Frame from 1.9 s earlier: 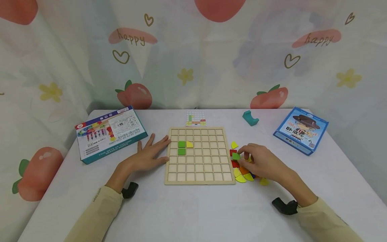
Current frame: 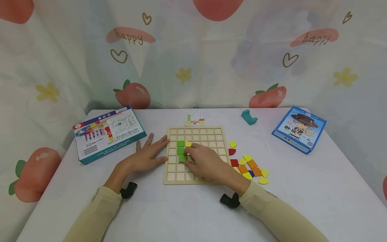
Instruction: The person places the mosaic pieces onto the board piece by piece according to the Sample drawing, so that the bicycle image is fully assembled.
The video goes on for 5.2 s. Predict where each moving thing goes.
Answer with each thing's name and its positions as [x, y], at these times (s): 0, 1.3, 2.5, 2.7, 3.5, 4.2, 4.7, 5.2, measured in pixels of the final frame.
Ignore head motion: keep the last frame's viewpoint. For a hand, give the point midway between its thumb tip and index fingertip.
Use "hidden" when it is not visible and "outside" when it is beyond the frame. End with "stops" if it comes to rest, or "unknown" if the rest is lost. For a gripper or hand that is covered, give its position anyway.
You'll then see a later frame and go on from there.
right hand: [191, 160] [189, 160] [193, 158] [201, 156] [233, 153] [251, 152] [254, 156] [253, 159]

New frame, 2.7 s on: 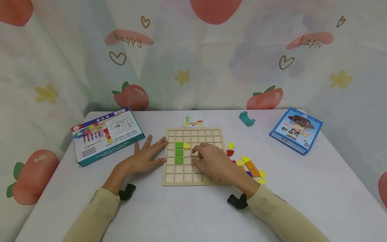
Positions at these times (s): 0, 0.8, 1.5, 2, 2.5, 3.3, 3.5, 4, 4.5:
right hand: [199, 158] [231, 154] [249, 153] [252, 157] [251, 160] [248, 159] [251, 159] stops

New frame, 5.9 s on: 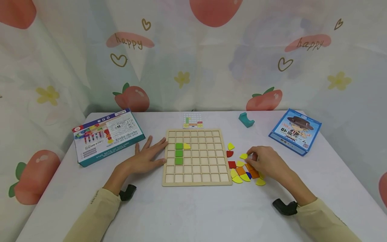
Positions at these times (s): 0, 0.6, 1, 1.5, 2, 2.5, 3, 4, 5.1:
yellow quarter-circle tile: [244, 156] [244, 155] [240, 154] [227, 155] [209, 158] [194, 162] [183, 166] [170, 169] [171, 169]
right hand: [252, 159] [252, 157] [248, 156] [235, 157] [219, 159] [202, 163] [191, 167] [180, 170] [179, 170]

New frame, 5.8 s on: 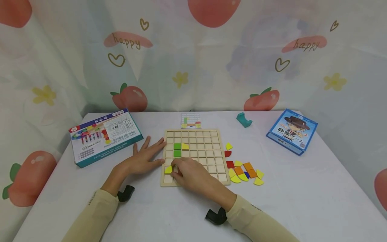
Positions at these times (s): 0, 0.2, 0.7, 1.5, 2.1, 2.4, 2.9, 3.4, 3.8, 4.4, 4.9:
right hand: [177, 171] [177, 171] [177, 170] [180, 168] [214, 155] [229, 149] [235, 146] [237, 148] [240, 152] stops

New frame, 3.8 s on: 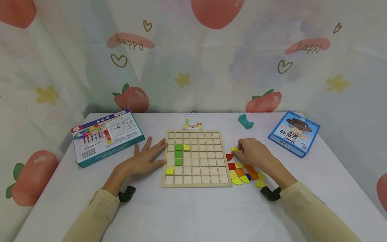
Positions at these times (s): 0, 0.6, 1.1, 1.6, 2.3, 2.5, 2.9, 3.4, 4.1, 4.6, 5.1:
yellow quarter-circle tile: [235, 150] [235, 150] [236, 151] [236, 151] [234, 151] [228, 154] [216, 158] [203, 163] [187, 168] [182, 169] [180, 169]
right hand: [242, 153] [242, 153] [241, 153] [241, 153] [239, 154] [233, 156] [222, 161] [208, 166] [191, 170] [187, 171] [185, 171]

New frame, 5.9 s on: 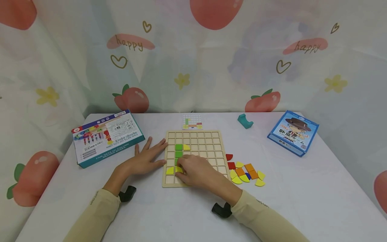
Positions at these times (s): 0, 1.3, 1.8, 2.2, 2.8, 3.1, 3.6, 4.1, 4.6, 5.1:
right hand: [184, 171] [188, 171] [207, 169] [224, 168] [235, 170] [239, 172] [241, 177] [242, 180] [243, 182] [240, 178]

